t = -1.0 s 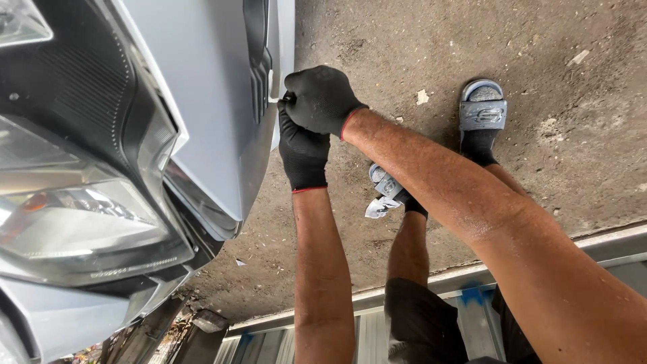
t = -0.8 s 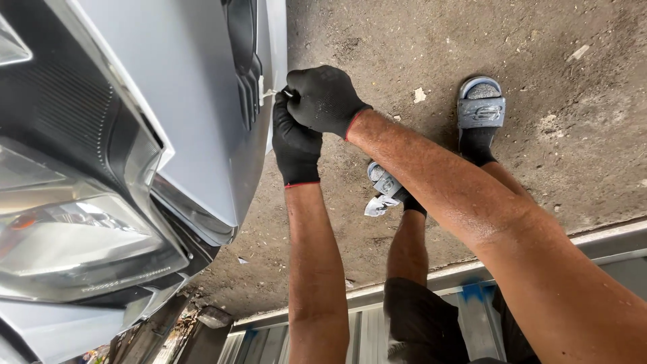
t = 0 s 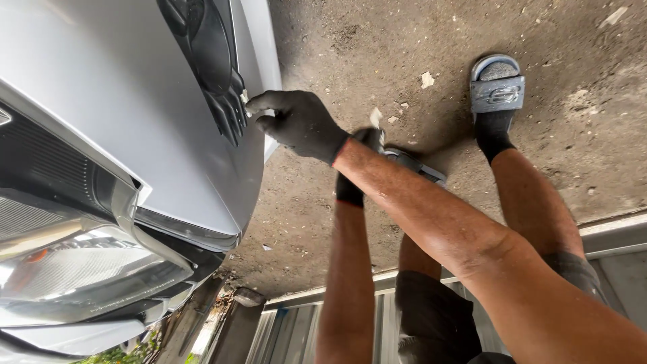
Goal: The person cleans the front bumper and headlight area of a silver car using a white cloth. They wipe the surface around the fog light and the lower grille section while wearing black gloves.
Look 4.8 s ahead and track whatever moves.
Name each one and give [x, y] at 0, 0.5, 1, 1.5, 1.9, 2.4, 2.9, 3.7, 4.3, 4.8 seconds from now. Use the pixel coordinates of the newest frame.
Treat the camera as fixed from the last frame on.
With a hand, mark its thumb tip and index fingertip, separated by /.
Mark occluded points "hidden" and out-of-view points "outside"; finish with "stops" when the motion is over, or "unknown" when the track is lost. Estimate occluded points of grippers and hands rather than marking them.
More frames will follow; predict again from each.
small white strip of tape: [265, 111] [253, 107] [245, 105] [245, 93] [240, 92] [273, 90] [253, 97] [246, 94] [254, 88] [257, 92]
crumpled white cloth scrap: [376, 118] [378, 171] [381, 221] [383, 226] [381, 213] [378, 198] [377, 201] [376, 204] [381, 237] [380, 240]
left hand: [337, 120]/[346, 112] [380, 199]/[381, 193] [376, 199]/[380, 194] [377, 201]/[384, 203] [380, 204]/[386, 205] [382, 203]/[387, 207] [381, 207]/[386, 212] [383, 208]/[390, 212] [376, 214]/[383, 220] [372, 217]/[380, 221]
right hand: [258, 123]/[249, 109] [240, 115]/[240, 114] [253, 102]/[252, 106] [245, 114]/[241, 115] [241, 113]/[240, 117] [261, 94]/[259, 91] [245, 93]/[243, 93] [245, 91]/[247, 99] [261, 90]/[260, 92] [260, 91]/[257, 92]

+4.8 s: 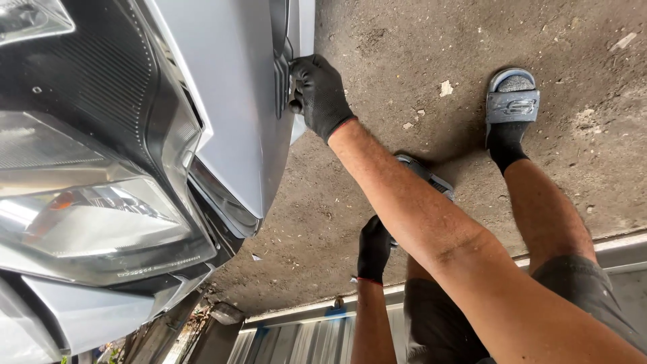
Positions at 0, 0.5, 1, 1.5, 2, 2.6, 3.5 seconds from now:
small white strip of tape: [291, 66] [292, 60] [292, 62] [284, 68] [282, 69] [352, 96] [492, 190]
crumpled white cloth scrap: [394, 239] [392, 242] [395, 238] [393, 211] [390, 207] [402, 186] hidden
left hand: [388, 215]/[394, 221] [385, 219]/[393, 226] [390, 217]/[396, 223] [391, 216]/[396, 220] [394, 214]/[398, 220] [394, 186]/[392, 181] [408, 210]/[404, 205]
right hand: [295, 65]/[291, 66] [294, 62]/[292, 63] [295, 69]/[290, 62] [286, 75]/[281, 74] [287, 72]/[286, 76] [354, 97]/[360, 101] [487, 194]/[488, 184]

